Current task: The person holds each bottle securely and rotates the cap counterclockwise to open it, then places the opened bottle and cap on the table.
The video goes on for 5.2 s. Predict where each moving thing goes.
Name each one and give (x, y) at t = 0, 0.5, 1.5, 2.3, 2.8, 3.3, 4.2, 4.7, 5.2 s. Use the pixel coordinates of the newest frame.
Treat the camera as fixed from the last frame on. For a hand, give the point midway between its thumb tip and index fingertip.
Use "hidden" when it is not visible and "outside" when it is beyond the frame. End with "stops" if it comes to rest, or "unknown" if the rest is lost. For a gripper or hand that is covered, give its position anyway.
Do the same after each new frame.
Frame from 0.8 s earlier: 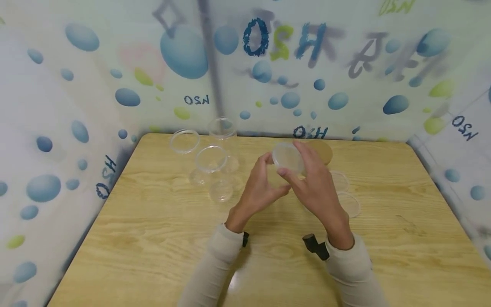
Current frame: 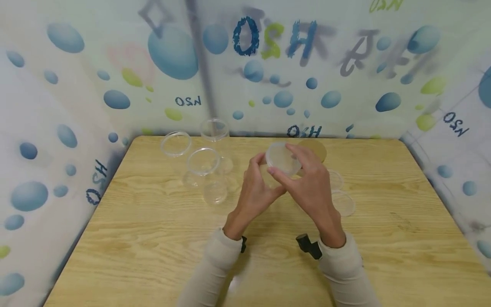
right hand: (273, 158) (273, 159) (277, 156) (278, 160) (282, 154) (279, 156) (279, 157) (279, 158) (280, 154)

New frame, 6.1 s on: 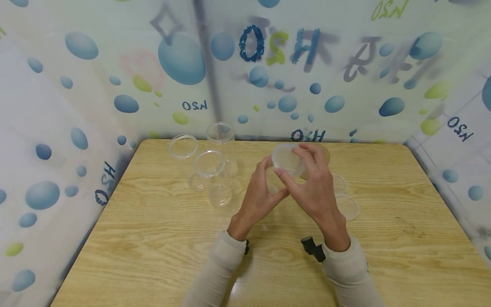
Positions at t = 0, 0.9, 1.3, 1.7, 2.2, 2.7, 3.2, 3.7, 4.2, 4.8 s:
tall clear plastic jar: (280, 175) (279, 175) (279, 175) (280, 176) (279, 176) (278, 176) (280, 176) (280, 177) (274, 174) (251, 169)
clear plastic lid: (289, 159) (288, 159) (288, 159) (289, 160) (287, 159) (287, 158) (289, 159) (292, 156) (304, 149) (343, 161)
left hand: (280, 171) (279, 171) (279, 170) (280, 171) (280, 172) (280, 171) (283, 173) (284, 173) (272, 166) (247, 162)
right hand: (281, 161) (283, 161) (284, 158) (281, 164) (280, 162) (282, 162) (285, 162) (289, 158) (303, 149) (344, 153)

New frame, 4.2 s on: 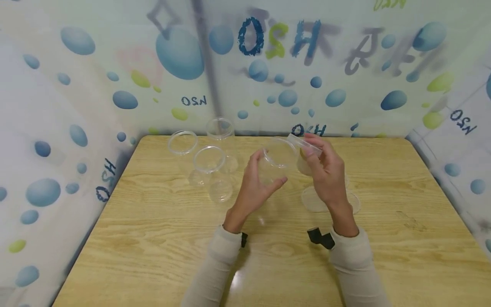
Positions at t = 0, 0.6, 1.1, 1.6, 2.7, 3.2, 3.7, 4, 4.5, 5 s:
tall clear plastic jar: (274, 170) (251, 165) (246, 165) hidden (243, 167) stops
clear plastic lid: (305, 145) (344, 156) (370, 175) (368, 187) (361, 187) stops
short clear plastic jar: (308, 164) (308, 164) (308, 164) (308, 164) (314, 163) (310, 162) (301, 165) (302, 170) (301, 181) (300, 185)
brown screw lid: (315, 150) (315, 150) (315, 150) (315, 150) (316, 150) (312, 150) (303, 152) (304, 157) (308, 172) (308, 175)
left hand: (272, 162) (247, 158) (245, 151) (266, 154) (306, 158) (306, 155) (298, 158) (298, 162) (303, 176) (304, 180)
right hand: (304, 145) (345, 148) (375, 162) (373, 172) (366, 177) (369, 175) (360, 161) (320, 162) (299, 166) (295, 171)

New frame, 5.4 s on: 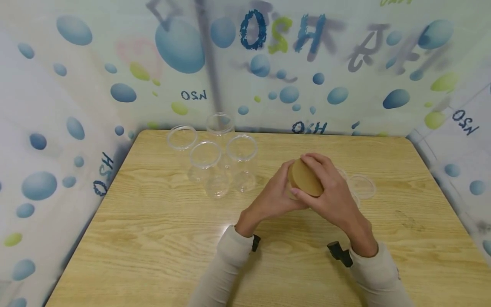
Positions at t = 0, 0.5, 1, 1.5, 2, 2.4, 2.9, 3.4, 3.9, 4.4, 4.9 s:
right hand: (293, 174) (291, 184) (300, 171) (298, 174) (296, 176) (296, 178) (298, 176) (299, 175) (296, 178) (297, 183) (299, 184)

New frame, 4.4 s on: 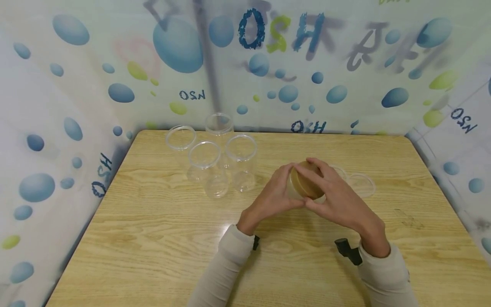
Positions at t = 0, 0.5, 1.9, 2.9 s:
short clear plastic jar: (300, 188) (301, 188) (267, 194) (258, 195)
brown screw lid: (308, 181) (308, 182) (317, 176) (309, 174)
left hand: (300, 182) (301, 185) (264, 196) (251, 202)
right hand: (297, 182) (299, 184) (314, 176) (309, 169)

